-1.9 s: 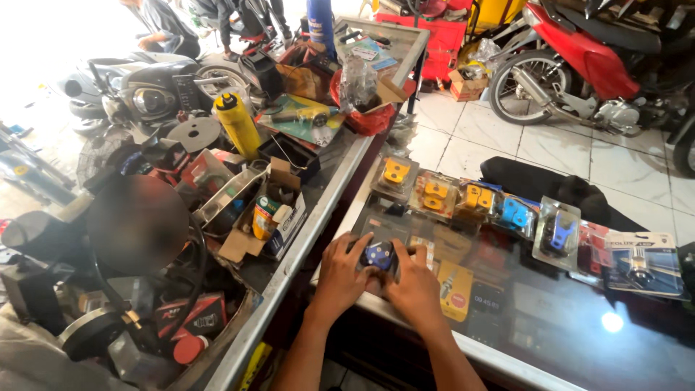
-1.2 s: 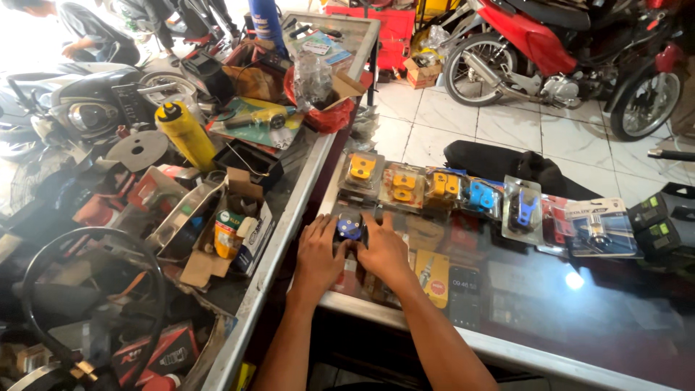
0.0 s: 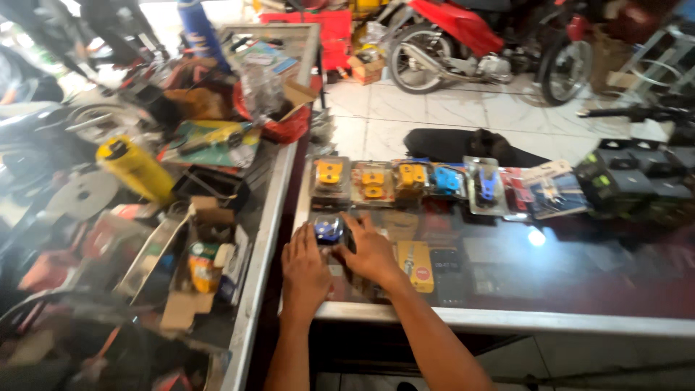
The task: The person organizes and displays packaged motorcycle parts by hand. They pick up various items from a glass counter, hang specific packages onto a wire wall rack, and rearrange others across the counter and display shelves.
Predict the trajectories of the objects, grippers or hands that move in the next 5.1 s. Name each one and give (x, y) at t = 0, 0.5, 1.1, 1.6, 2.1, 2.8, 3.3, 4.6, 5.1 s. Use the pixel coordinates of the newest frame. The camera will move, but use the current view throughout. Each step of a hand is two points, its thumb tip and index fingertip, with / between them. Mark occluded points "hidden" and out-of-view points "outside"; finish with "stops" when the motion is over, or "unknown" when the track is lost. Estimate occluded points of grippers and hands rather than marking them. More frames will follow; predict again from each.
left hand: (325, 250)/(307, 223) (331, 259)/(308, 229) (566, 380)/(583, 355) outside outside outside outside unknown
right hand: (335, 249)/(344, 212) (360, 273)/(366, 236) outside/(610, 372) outside outside outside outside unknown

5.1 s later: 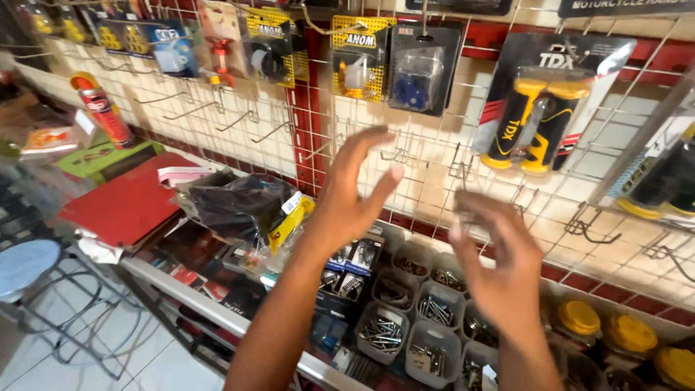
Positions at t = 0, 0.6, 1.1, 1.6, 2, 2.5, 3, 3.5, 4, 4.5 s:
grey MSX blister pack with blue part: (420, 70) (420, 70) (461, 62) (456, 61) (464, 39) (458, 36) (449, 60) (376, 206) (338, 316) outside
left hand: (400, 172)/(391, 134) (463, 4)/outside outside/(477, 0) outside outside outside (454, 23)/(434, 4) (378, 229)/(364, 198) (341, 333)/(323, 306) outside
right hand: (453, 229)/(461, 197) (445, 99)/(483, 72) (448, 94)/(475, 72) (461, 90)/(471, 71) (468, 72)/(475, 51) (466, 63)/(473, 45) (456, 99)/(467, 68) (392, 235)/(394, 200) (352, 332)/(351, 302) outside/(304, 372)

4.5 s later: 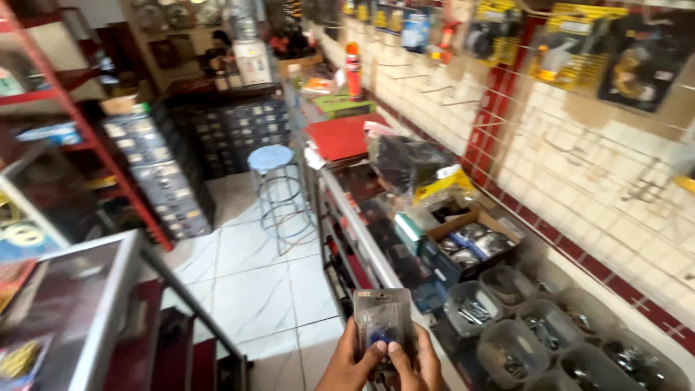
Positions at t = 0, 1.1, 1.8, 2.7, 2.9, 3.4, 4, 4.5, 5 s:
grey MSX blister pack with blue part: (383, 326) outside outside hidden hidden hidden hidden hidden hidden
left hand: (382, 342)/(374, 308) outside outside unknown
right hand: (395, 347)/(400, 321) outside outside unknown

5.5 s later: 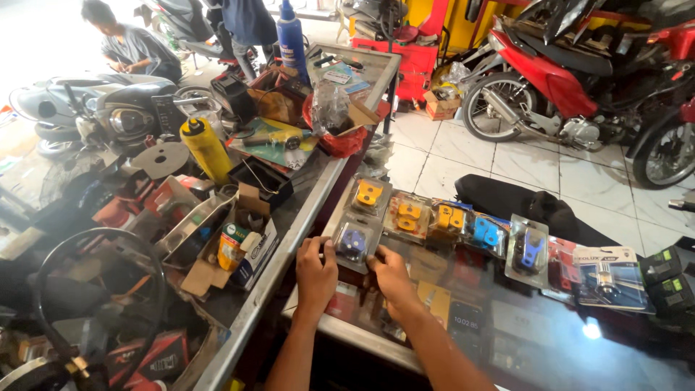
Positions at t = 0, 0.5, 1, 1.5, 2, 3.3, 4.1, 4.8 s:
left hand: (329, 242)/(329, 241) (327, 241)/(328, 234) (328, 242)/(326, 230) (329, 243)/(325, 232) (332, 249)/(323, 241) outside unknown
right hand: (368, 256)/(360, 253) (365, 257)/(358, 254) (366, 255)/(359, 251) (368, 256)/(364, 248) (392, 264)/(401, 249) outside outside unknown

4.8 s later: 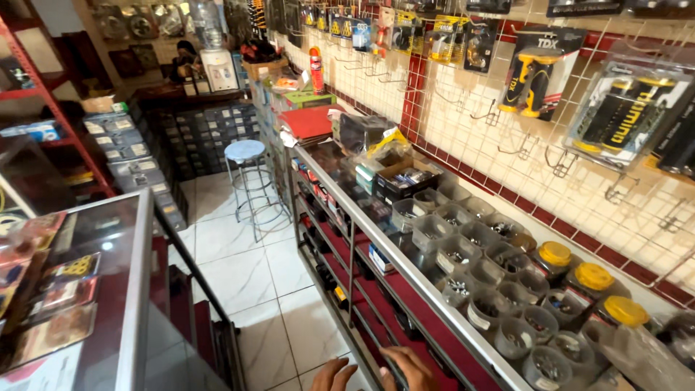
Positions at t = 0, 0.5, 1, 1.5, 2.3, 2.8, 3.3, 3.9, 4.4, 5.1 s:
black blister pack with gold hook: (480, 45) (480, 45) (480, 45) (480, 45) (480, 45) (454, 54) (445, 43) (436, 34) (419, 69) (387, 225)
left hand: (359, 381)/(353, 366) (373, 320)/(371, 315) (402, 248)/(402, 232) (400, 178)/(403, 164) (464, 38)/(473, 22) (480, 24)/(484, 33) (478, 24)/(485, 24) (473, 16)/(480, 20) (438, 69)/(451, 72) (377, 222)/(391, 227)
right hand: (387, 369)/(386, 351) (388, 317)/(394, 296) (413, 255)/(415, 239) (438, 198)/(447, 186) (486, 92)/(505, 80) (490, 81)/(492, 74) (475, 66)/(476, 58) (467, 54)/(470, 47) (453, 97)/(454, 95) (406, 249)/(409, 246)

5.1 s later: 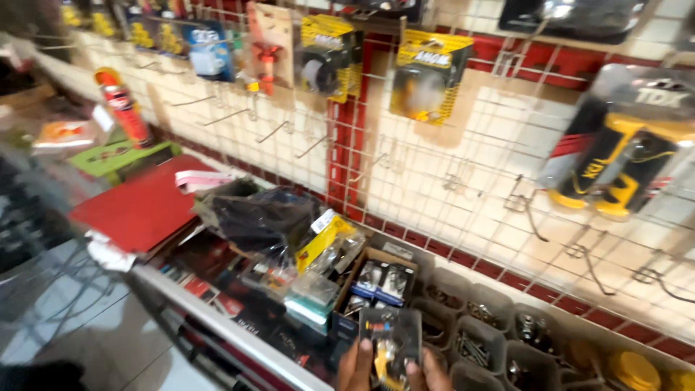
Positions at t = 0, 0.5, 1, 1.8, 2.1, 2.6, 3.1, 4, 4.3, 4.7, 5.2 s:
black blister pack with gold hook: (390, 348) (385, 387) outside outside hidden hidden hidden hidden hidden hidden hidden
left hand: (365, 341)/(379, 331) (362, 385)/(378, 379) outside unknown
right hand: (412, 358)/(407, 344) (395, 383)/(382, 370) outside outside unknown

